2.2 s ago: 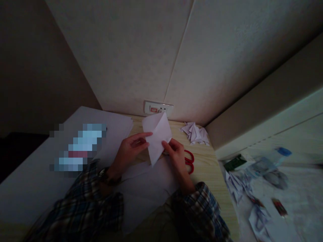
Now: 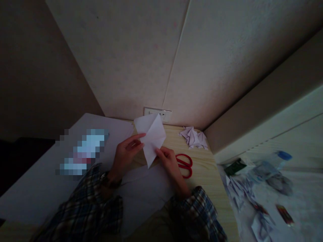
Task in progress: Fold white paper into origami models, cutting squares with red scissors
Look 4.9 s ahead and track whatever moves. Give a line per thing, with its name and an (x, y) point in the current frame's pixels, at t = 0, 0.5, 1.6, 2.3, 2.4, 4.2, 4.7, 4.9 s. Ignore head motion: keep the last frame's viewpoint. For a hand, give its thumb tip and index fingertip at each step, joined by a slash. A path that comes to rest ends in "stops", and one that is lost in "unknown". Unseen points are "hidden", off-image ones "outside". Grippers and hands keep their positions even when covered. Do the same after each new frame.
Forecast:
folded white paper: (151, 136) (150, 133) (162, 148) (150, 162) (150, 163) (143, 175) (144, 178) (143, 173)
left hand: (146, 144)/(145, 135) (145, 142)/(143, 133) (153, 153)/(153, 145) (151, 150)/(147, 153) (151, 150)/(148, 153) (152, 160)/(143, 162) (152, 163)/(144, 164) (150, 158)/(141, 161)
right hand: (155, 148)/(155, 159) (156, 148)/(155, 155) (162, 148)/(163, 148) (159, 149)/(162, 155) (158, 149)/(163, 156) unknown

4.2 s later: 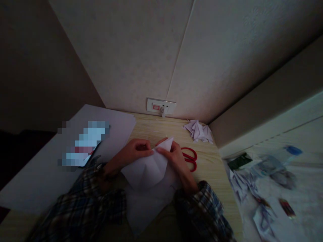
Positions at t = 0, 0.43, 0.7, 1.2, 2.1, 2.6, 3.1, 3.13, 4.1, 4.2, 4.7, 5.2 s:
folded white paper: (147, 167) (148, 171) (146, 166) (149, 158) (148, 178) (146, 129) (164, 132) (164, 133) (160, 132) (161, 131) (159, 131) (158, 129)
left hand: (156, 153)/(147, 155) (156, 156)/(148, 157) (154, 151)/(144, 154) (150, 143)/(142, 147) (153, 152)/(153, 145) (138, 134)/(139, 131) (153, 140)/(151, 129) (153, 140)/(149, 127) (155, 140)/(149, 143) (154, 140)/(149, 144) (157, 142)/(152, 143) (149, 136)/(146, 138)

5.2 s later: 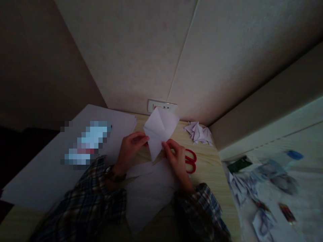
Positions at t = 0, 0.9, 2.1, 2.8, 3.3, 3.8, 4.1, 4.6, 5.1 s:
folded white paper: (159, 130) (156, 132) (160, 129) (146, 108) outside (109, 23) (109, 24) (123, 50) (115, 33)
red-handled scissors: (188, 160) (188, 160) (188, 160) (179, 158) (190, 123) (166, 136) (159, 144) (162, 143) (162, 141)
left hand: (150, 137)/(147, 139) (143, 132)/(141, 132) (160, 147)/(158, 142) (149, 129)/(149, 123) (145, 98)/(134, 73) (140, 96)/(127, 64) (147, 101)/(131, 65) (154, 105)/(141, 74) (151, 103)/(139, 70)
right hand: (163, 143)/(165, 153) (161, 144)/(164, 155) (162, 141)/(163, 152) (188, 163)/(182, 157) (180, 135)/(182, 124) (177, 157)/(153, 152) (156, 165)/(143, 149) (162, 157)/(144, 149) (166, 160)/(144, 149)

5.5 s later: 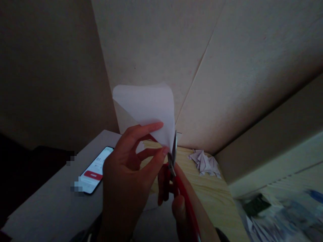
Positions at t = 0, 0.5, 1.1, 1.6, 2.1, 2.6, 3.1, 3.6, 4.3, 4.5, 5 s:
folded white paper: (150, 109) (150, 109) (150, 112) (151, 114) (153, 114) (158, 119) (155, 117) (157, 121) (156, 118) (160, 123) (158, 123)
red-handled scissors: (175, 178) (175, 177) (175, 178) (175, 179) (177, 180) (178, 177) (177, 177) (178, 177) (178, 175) (183, 172) (182, 172)
left hand: (167, 144)/(163, 125) (168, 146)/(163, 125) (168, 144)/(161, 124) (170, 146)/(163, 123) (170, 146)/(164, 126) (173, 150)/(168, 128) (167, 144)/(166, 131) (170, 147)/(168, 132) (169, 147)/(169, 133) (173, 151)/(173, 139) (173, 151)/(173, 138)
right hand: (174, 194)/(155, 182) (180, 188)/(157, 185) (177, 189)/(157, 189) (179, 196)/(160, 195) (182, 200)/(162, 196) (182, 192)/(164, 191) (177, 196)/(162, 190) (179, 194)/(166, 189) (181, 190)/(169, 190) (183, 183)/(170, 186) (181, 183)/(171, 185)

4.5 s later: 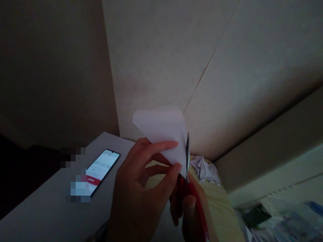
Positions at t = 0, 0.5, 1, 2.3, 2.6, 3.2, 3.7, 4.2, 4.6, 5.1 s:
folded white paper: (165, 131) (162, 131) (163, 129) (177, 156) (164, 183) (163, 208) (164, 177) (165, 157) (166, 155) (180, 152)
red-handled scissors: (187, 183) (185, 183) hidden (209, 171) (202, 171) (210, 165) (201, 177) (189, 193) stops
left hand: (177, 160)/(178, 148) (177, 160)/(178, 148) (177, 162)/(179, 150) (167, 158)/(169, 162) (170, 159)/(166, 172) (172, 167)/(170, 166) (160, 152)/(153, 128) (152, 146)/(156, 132) (155, 152)/(161, 133) (168, 160)/(180, 146)

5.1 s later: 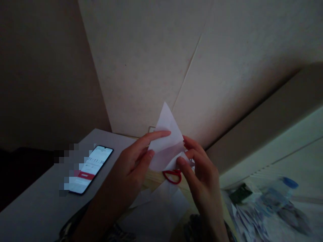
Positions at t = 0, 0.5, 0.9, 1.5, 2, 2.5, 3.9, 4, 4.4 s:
folded white paper: (168, 141) (173, 143) (173, 146) (175, 150) (176, 155) (177, 158) (174, 159) (174, 159) (174, 162)
left hand: (156, 149)/(168, 136) (176, 161)/(177, 139) (166, 161)/(177, 142) (172, 166)/(182, 146) (170, 166)/(181, 150) (165, 152)/(165, 140) (156, 150)/(158, 146) (154, 151)/(157, 149) (152, 150)/(150, 158)
right hand: (178, 156)/(178, 167) (185, 152)/(185, 155) (184, 154)/(192, 146) (188, 154)/(187, 164) (187, 154)/(185, 165) (181, 161)/(183, 171) (179, 164)/(184, 178) (179, 164)/(184, 178) (178, 166)/(184, 181)

